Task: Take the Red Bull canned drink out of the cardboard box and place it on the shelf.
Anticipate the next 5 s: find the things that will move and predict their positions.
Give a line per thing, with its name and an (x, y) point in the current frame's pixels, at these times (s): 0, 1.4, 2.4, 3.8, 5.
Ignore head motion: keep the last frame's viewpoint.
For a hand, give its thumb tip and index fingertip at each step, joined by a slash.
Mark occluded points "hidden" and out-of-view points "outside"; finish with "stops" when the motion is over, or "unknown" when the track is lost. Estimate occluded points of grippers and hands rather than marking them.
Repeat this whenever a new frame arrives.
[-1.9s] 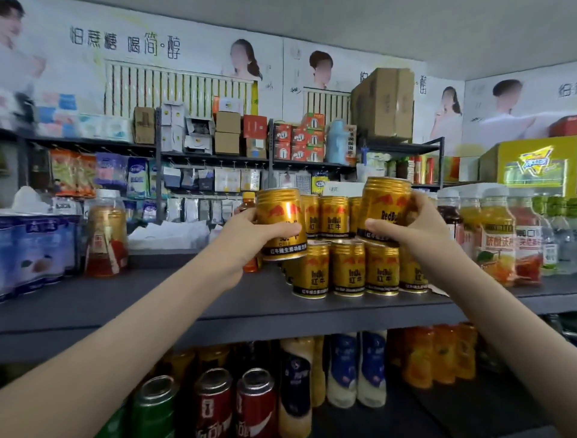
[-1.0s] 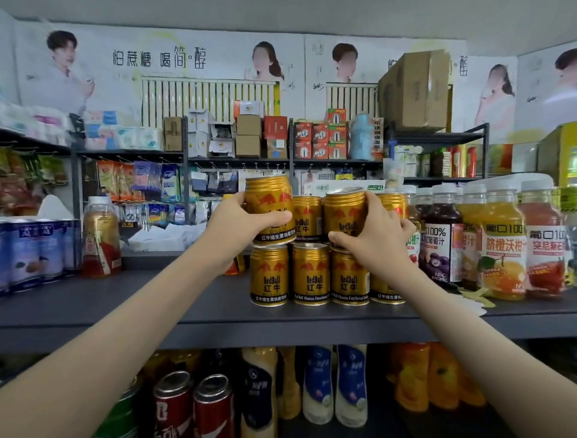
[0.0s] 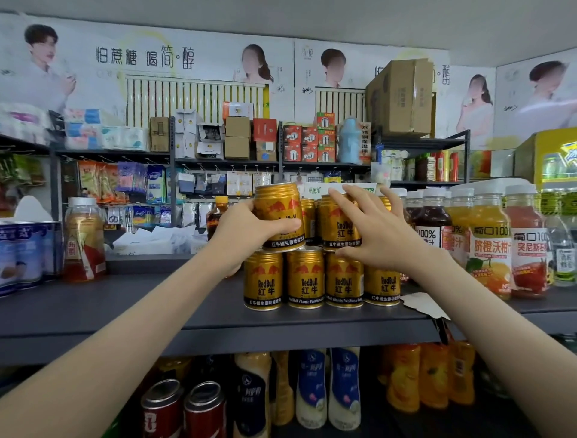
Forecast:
gold Red Bull can: (279, 217) (305, 222) (314, 218) stops
gold Red Bull can: (339, 219) (341, 221) (352, 217) stops
left hand: (301, 222)/(283, 206) (328, 228)/(288, 187) (240, 307)/(226, 271) unknown
right hand: (331, 248)/(332, 182) (339, 244)/(347, 183) (258, 310)/(258, 275) unknown

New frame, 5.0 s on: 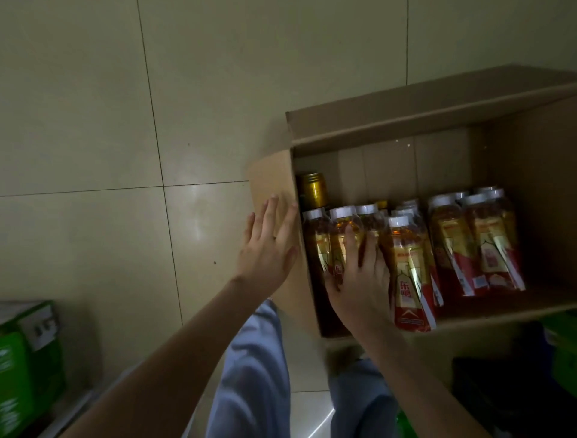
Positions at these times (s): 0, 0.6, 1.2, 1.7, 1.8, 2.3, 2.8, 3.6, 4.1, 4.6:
gold Red Bull can: (312, 191) (310, 187) (327, 191) (349, 180) (371, 181) hidden hidden hidden hidden hidden
left hand: (290, 249)/(288, 203) (301, 175)/(299, 135) (300, 173)/(292, 137) (302, 179)/(296, 140) (302, 186)/(302, 143) unknown
right hand: (324, 271)/(353, 225) (305, 197)/(302, 162) (350, 184)/(319, 161) (355, 196)/(350, 162) (372, 201)/(375, 157) unknown

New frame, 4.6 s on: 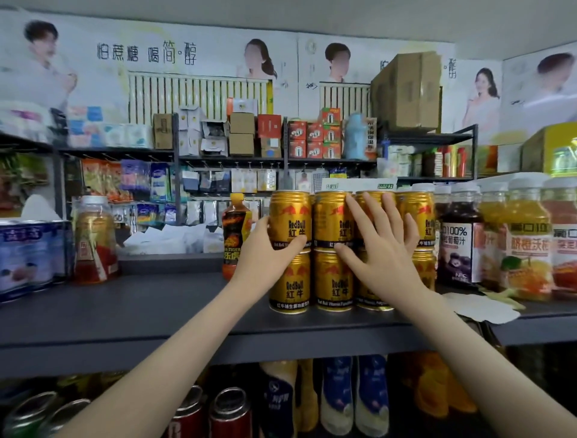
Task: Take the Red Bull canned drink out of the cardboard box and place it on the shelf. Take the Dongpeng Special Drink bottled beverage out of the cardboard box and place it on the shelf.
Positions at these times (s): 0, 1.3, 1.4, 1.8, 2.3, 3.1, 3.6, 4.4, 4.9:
left hand: (306, 233)/(287, 214) outside/(106, 413) outside unknown
right hand: (338, 242)/(349, 197) outside/(113, 412) outside unknown

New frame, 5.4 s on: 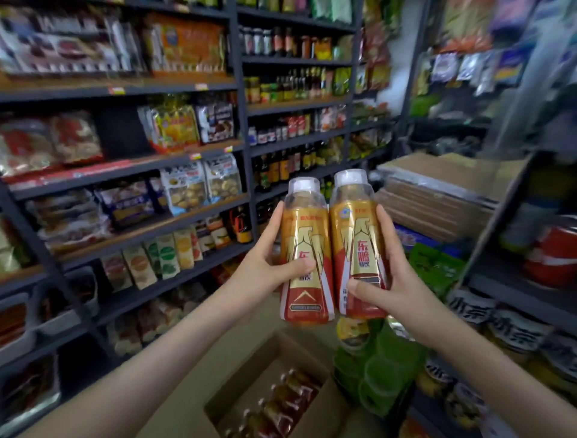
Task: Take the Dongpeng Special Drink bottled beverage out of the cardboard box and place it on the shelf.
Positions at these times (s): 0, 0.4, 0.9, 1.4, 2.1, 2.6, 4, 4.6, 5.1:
Dongpeng drink bottle: (306, 253) (556, 119) hidden hidden outside outside outside outside outside
Dongpeng drink bottle: (359, 246) outside hidden outside outside outside outside hidden hidden
left hand: (314, 262)/(279, 194) (528, 158)/(474, 21) unknown
right hand: (348, 283)/(388, 202) (569, 213)/outside unknown

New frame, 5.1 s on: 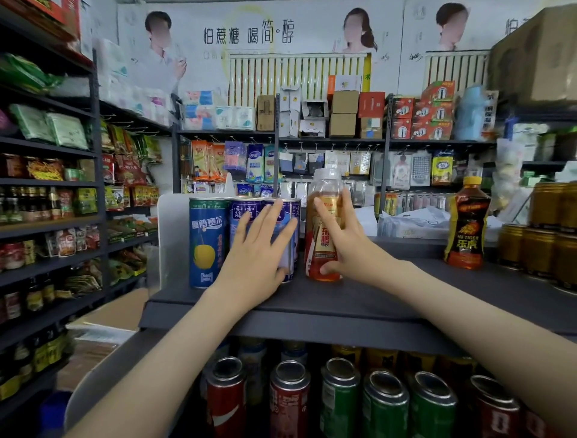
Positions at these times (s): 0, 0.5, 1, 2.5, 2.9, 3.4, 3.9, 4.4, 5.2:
Dongpeng drink bottle: hidden hidden hidden outside outside outside outside outside (325, 235)
left hand: (274, 276)/(284, 223) (250, 305)/(248, 265) unknown
right hand: (320, 269)/(315, 196) (295, 293)/(286, 247) outside outside outside outside outside outside (324, 259)/(322, 241)

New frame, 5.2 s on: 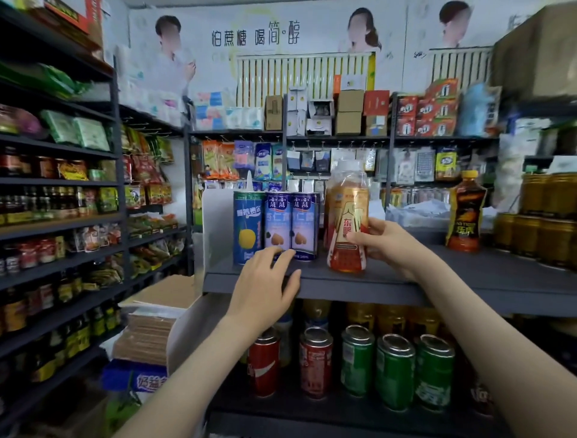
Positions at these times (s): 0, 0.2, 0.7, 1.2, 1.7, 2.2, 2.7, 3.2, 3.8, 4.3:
Dongpeng drink bottle: (348, 218) (350, 220) (355, 215) (341, 252) hidden hidden hidden hidden hidden hidden
left hand: (297, 270)/(290, 257) (307, 266)/(299, 250) (311, 284)/(300, 260) outside outside outside outside outside outside outside
right hand: (346, 238)/(344, 224) (349, 237)/(355, 213) (335, 252)/(344, 197) outside outside outside outside outside outside outside

